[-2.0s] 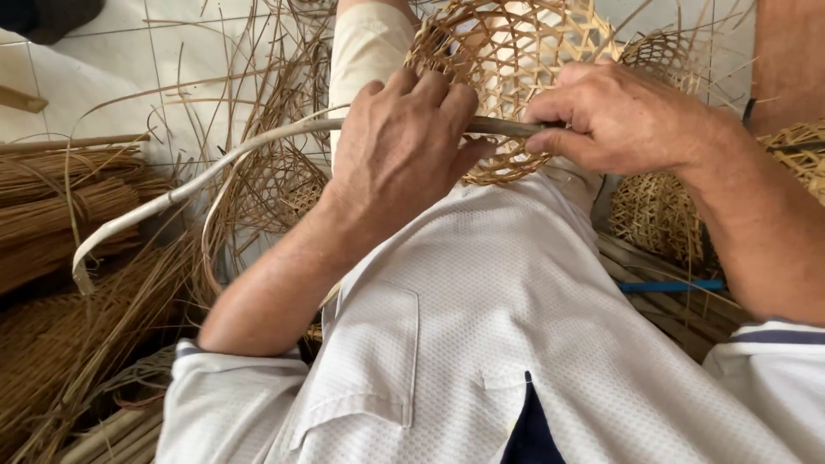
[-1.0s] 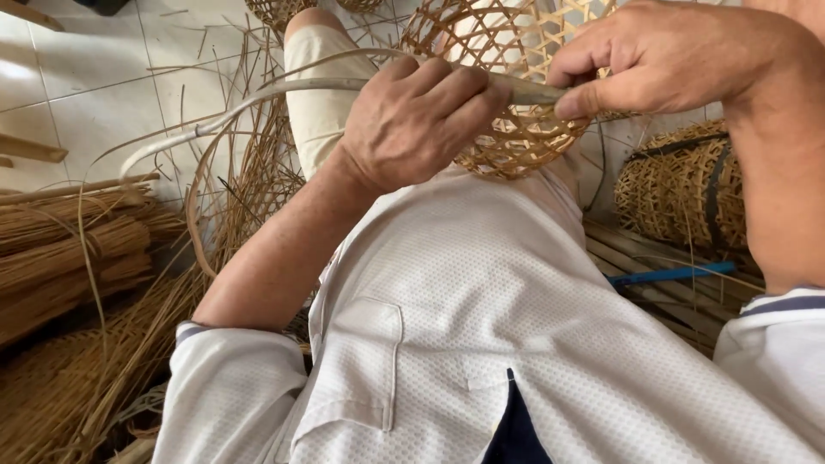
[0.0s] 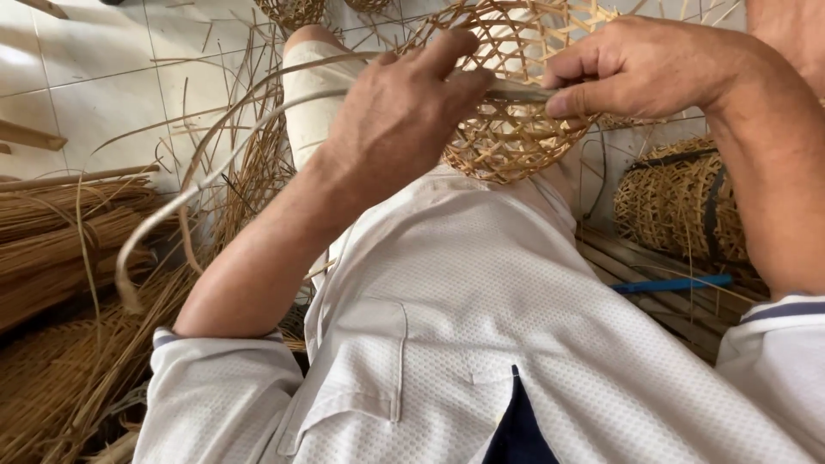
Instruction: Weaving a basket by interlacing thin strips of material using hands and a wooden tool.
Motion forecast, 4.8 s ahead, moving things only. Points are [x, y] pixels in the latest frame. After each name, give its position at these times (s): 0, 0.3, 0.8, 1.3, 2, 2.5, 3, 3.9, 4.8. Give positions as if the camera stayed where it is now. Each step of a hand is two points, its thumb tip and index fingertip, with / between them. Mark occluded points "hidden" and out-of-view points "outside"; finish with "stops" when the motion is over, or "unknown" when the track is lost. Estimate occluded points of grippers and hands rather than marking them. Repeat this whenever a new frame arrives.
open-weave bamboo basket: [522, 75] [510, 82] [505, 83] [513, 82] [517, 86] [510, 84] [511, 82] [499, 81] [516, 81]
thick pale rattan rod: [322, 94] [351, 106] [404, 122] [334, 128] [352, 137] [346, 137] [345, 123] [328, 172] [342, 203]
thin flat binding strip: [277, 73] [370, 65] [392, 81] [309, 112] [322, 120] [322, 121] [328, 115] [330, 135] [296, 73]
left hand: [475, 98]/[487, 75] [349, 105]/[357, 87] [414, 121]/[384, 123] [497, 137]/[489, 87] [493, 127]/[492, 115] [499, 136]/[495, 101] [500, 134]/[500, 106] [297, 153]/[287, 170] [213, 32]/[229, 9]
right hand: [558, 113]/[570, 122] [565, 121]/[567, 128] [563, 125]/[570, 133] [558, 125]/[565, 131] [554, 138]/[553, 135] [554, 131]/[583, 136] [559, 136]/[575, 141] [577, 136]/[556, 131] [555, 182]/[571, 184]

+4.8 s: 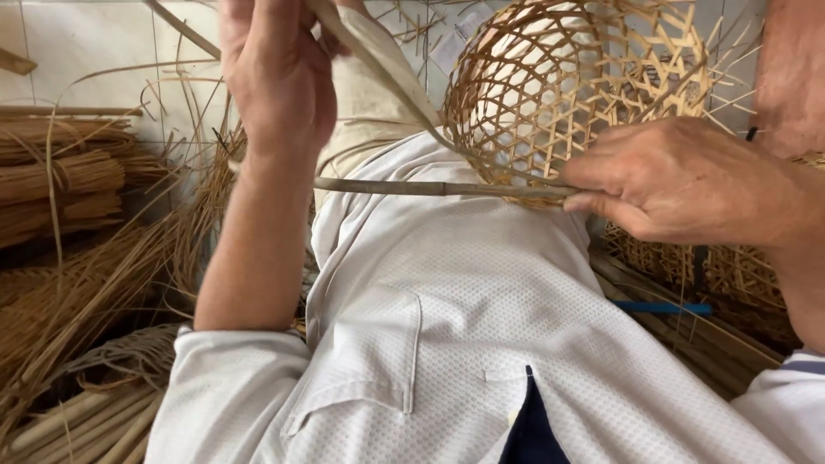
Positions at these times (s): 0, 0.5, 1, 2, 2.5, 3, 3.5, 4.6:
open-weave bamboo basket: [567, 93] [552, 93] [567, 137] [533, 147] [544, 104] [536, 116] [556, 63] [558, 88]
thick pale rattan rod: [367, 187] [382, 212] [400, 204] [403, 222] [412, 224] [401, 223] [398, 214] [414, 208]
thin flat binding strip: [355, 45] [426, 136] [723, 61] [659, 73] [559, 15] [548, 135] [538, 245] [538, 218]
left hand: outside [520, 15]/[527, 19] [671, 57]/[673, 63] [581, 57]/[584, 60] unknown
right hand: [587, 199]/[604, 204] [562, 209]/[585, 212] [564, 217]/[590, 214] [553, 208]/[567, 207] [556, 220]/[560, 217] [555, 217]/[575, 211] [541, 202]/[564, 206] [560, 207]/[584, 210]

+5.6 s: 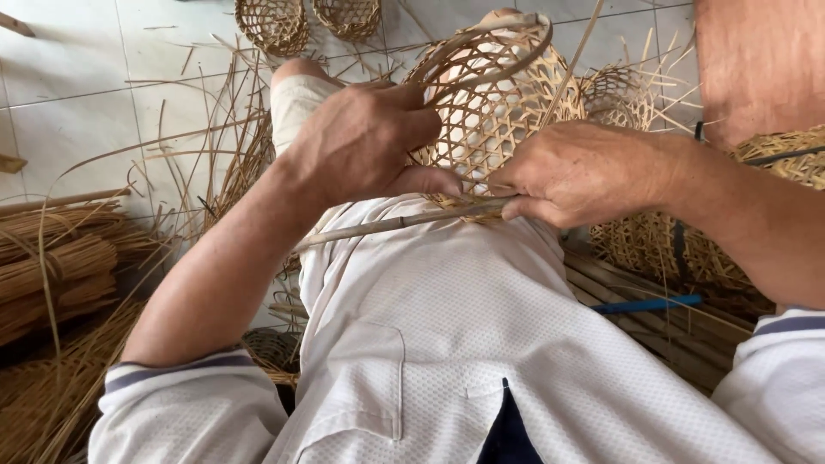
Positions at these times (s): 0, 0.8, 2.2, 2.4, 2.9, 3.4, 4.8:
open-weave bamboo basket: [496, 116] [503, 102] [479, 107] [400, 114] [344, 131] [368, 128] [377, 128]
thick pale rattan rod: [374, 227] [403, 223] [291, 177] [183, 186] [177, 252] [177, 257] [189, 258]
thin flat binding strip: [496, 75] [568, 95] [517, 39] [477, 42] [366, 52] [430, 105] [436, 85]
left hand: [463, 191]/[417, 151] [493, 172]/[455, 159] [434, 155]/[431, 107] [370, 149]/[364, 117] [346, 205]/[323, 148] [339, 223]/[349, 194] [349, 217]/[351, 207]
right hand: [520, 212]/[536, 210] [524, 215]/[541, 211] [549, 148]/[542, 153] [484, 146]/[478, 140] [432, 176]/[443, 164] [459, 200]/[452, 190] [446, 210]/[466, 194]

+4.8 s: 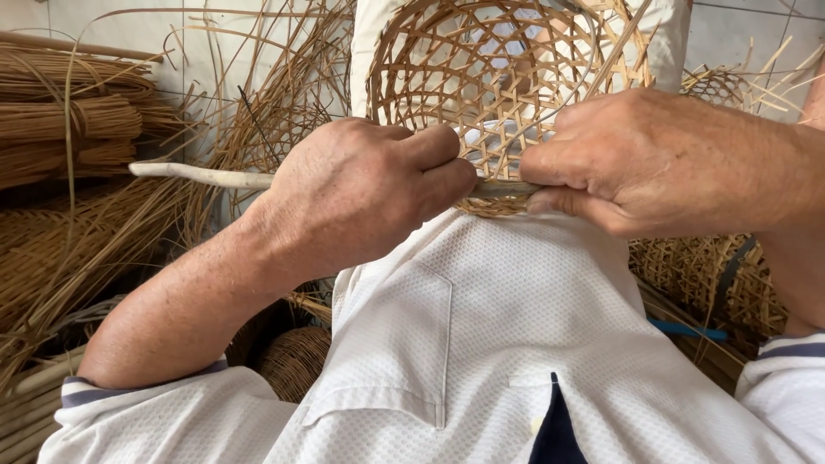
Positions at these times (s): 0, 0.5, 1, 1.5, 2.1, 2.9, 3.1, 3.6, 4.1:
thick pale rattan rod: [264, 182] [246, 185] [277, 177] [283, 143] [331, 120] [336, 93] [336, 104] [354, 110] [351, 124]
thin flat binding strip: [593, 58] [588, 29] [566, 15] [573, 18] [553, 14] [553, 13] [550, 19] [548, 21] [571, 23]
left hand: [447, 183]/[453, 173] [454, 172]/[448, 160] [470, 160]/[449, 142] [458, 133]/[487, 112] [466, 129]/[467, 90] [501, 132]/[468, 119] [494, 130]/[466, 120] [510, 142]/[514, 98] [533, 190]/[521, 108]
right hand: [548, 204]/[580, 192] [544, 180]/[579, 179] [548, 162]/[582, 155] [558, 153]/[588, 160] [570, 139]/[565, 151] [571, 156]/[583, 159] [565, 152]/[572, 156] [562, 149]/[603, 146] [568, 171]/[596, 168]

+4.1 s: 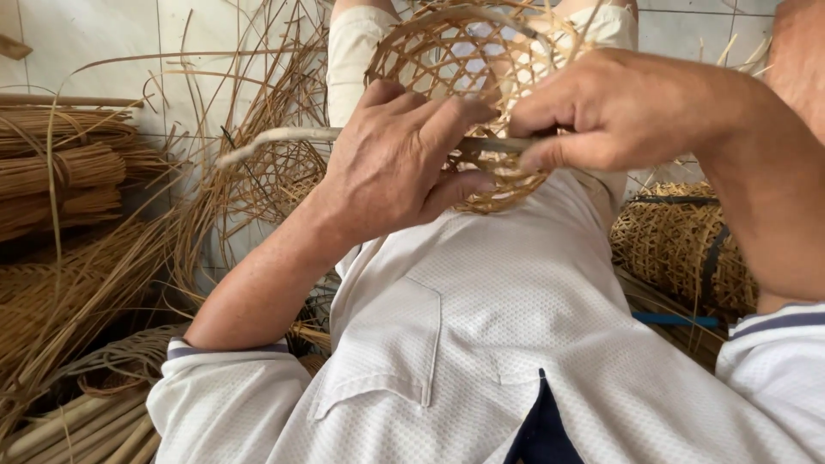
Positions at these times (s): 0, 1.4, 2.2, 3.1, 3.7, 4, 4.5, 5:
open-weave bamboo basket: [474, 93] [490, 103] [494, 98] [488, 79] [473, 87] [475, 90] [481, 90] [509, 87]
thick pale rattan rod: [330, 134] [360, 221] [368, 220] [325, 174] [322, 128] [325, 125] [285, 143] [358, 213]
thin flat binding strip: [522, 28] [535, 103] [545, 100] [537, 90] [529, 21] [522, 24] [532, 27] [546, 93]
left hand: [502, 178]/[483, 105] [454, 205]/[439, 209] [463, 202]/[447, 207] [471, 176]/[465, 156] [484, 141]/[450, 121] [499, 156]/[449, 120] [444, 168]/[460, 112] [424, 167]/[433, 167]
right hand: [537, 162]/[562, 157] [554, 219]/[550, 220] [555, 217]/[547, 217] [536, 169]/[580, 164] [527, 142]/[550, 142] [522, 148]/[551, 148] [533, 162]/[560, 166] [537, 200]/[563, 196]

